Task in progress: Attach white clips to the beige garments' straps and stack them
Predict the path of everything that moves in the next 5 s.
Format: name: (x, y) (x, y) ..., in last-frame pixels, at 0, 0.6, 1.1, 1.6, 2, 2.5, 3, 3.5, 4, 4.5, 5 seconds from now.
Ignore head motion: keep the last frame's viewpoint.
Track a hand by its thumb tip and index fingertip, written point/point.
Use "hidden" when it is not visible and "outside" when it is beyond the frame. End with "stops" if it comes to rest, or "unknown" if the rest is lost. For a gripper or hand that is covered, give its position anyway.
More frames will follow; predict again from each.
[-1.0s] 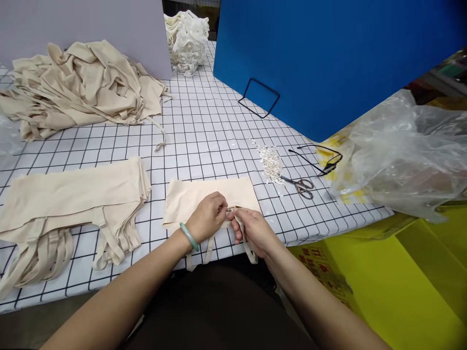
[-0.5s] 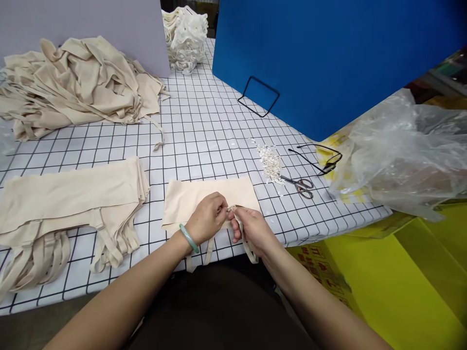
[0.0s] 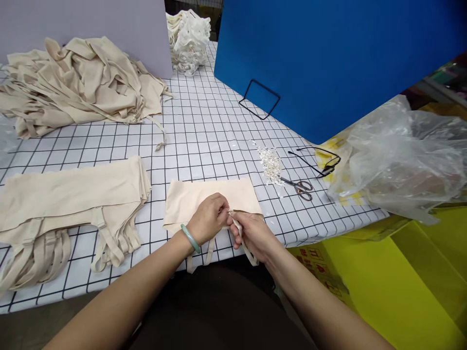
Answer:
beige strapped garment: (201, 195) (223, 203) (219, 216) (221, 220) (218, 226) (208, 225) (202, 226) (217, 208) (216, 204) (216, 203) (216, 208)
left hand: (223, 209)/(228, 212) (219, 212)/(217, 187) (181, 274)/(197, 257) (190, 270)/(203, 252) (199, 263)/(205, 254) (197, 261)/(203, 258) (191, 255)/(199, 249) (194, 220)/(199, 225) (195, 216)/(195, 223) (196, 216)/(195, 223) (196, 217)/(199, 222)
right hand: (230, 214)/(229, 223) (264, 222)/(260, 210) (233, 263)/(219, 256) (218, 279)/(204, 282) (248, 320)/(235, 313) (221, 202)/(217, 199) (213, 232)/(210, 233) (203, 228)/(201, 235) (203, 219)/(201, 223) (201, 218)/(200, 222) (201, 234)/(197, 253)

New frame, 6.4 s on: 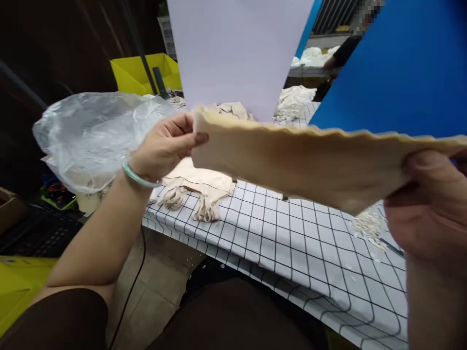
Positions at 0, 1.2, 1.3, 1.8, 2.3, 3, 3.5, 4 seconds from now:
beige strapped garment: (306, 165) (201, 178) (199, 179) (205, 180) (206, 183) (205, 182) (198, 173) (198, 173)
left hand: (209, 140)/(205, 136) (173, 164)/(175, 163) (172, 171)/(170, 172) (163, 187)/(166, 182) (152, 198)/(159, 195) (219, 183)/(216, 170) (230, 164)/(233, 157) (221, 126)/(221, 122)

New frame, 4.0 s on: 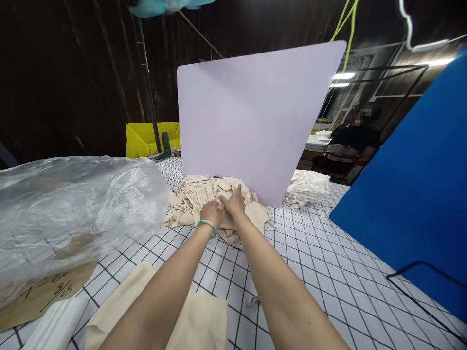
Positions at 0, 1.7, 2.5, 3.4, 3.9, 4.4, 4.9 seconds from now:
crumpled beige garment: hidden outside outside (338, 338) stops

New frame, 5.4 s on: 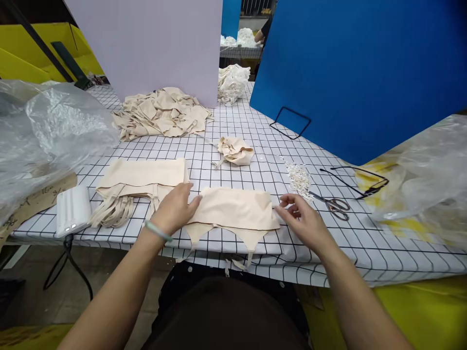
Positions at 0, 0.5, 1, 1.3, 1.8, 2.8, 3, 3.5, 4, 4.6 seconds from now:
left hand: (202, 199)/(197, 188) (194, 189)/(201, 181) (197, 206)/(202, 202) (190, 207)/(195, 210) (185, 206)/(188, 210) (246, 223)/(256, 221) (262, 241)/(273, 244) (272, 251)/(276, 253) (273, 247)/(278, 245) (267, 224)/(264, 229)
right hand: (272, 209)/(276, 204) (268, 195)/(276, 184) (275, 215)/(278, 204) (276, 210)/(276, 208) (272, 211)/(269, 208) (272, 247)/(272, 254) (262, 257)/(256, 258) (319, 285)/(300, 274) (300, 205)/(286, 203) (266, 230)/(259, 236)

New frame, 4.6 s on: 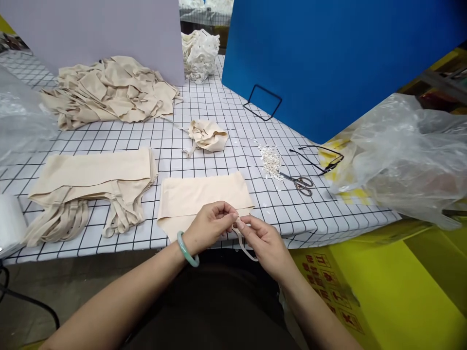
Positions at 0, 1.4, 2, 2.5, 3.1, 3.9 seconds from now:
beige strapped garment: (204, 196) (201, 192) (201, 198) (205, 208) (190, 212) (194, 208)
left hand: (239, 214)/(237, 219) (222, 200)/(228, 206) (243, 204)/(249, 187) (166, 241)/(183, 243) (174, 252)/(181, 252) (173, 227)/(174, 229)
right hand: (238, 220)/(232, 227) (231, 200)/(229, 208) (246, 254)/(247, 248) (160, 269)/(160, 268) (187, 263)/(177, 260) (171, 234)/(171, 237)

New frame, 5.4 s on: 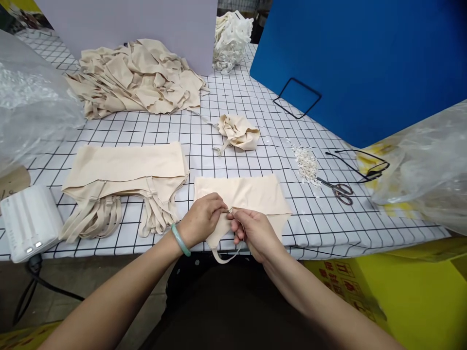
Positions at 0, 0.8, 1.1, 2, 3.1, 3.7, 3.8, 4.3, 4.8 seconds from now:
beige strapped garment: (239, 197) (241, 203) (232, 204) (257, 194) (141, 172) (142, 174) (144, 181) (138, 183) (133, 174)
left hand: (222, 207)/(229, 212) (231, 205)/(229, 182) (207, 196)/(202, 180) (126, 212)/(129, 200) (84, 161)/(85, 151) (138, 167)/(138, 147) (155, 172)/(155, 154) (133, 167)/(136, 151) (80, 236)/(82, 239)
right hand: (229, 210)/(228, 217) (255, 219)/(247, 200) (262, 194)/(261, 177) (317, 168)/(314, 152) (163, 153)/(169, 137) (161, 191)/(158, 191) (171, 213)/(166, 216) (170, 221)/(162, 212) (91, 186)/(96, 173)

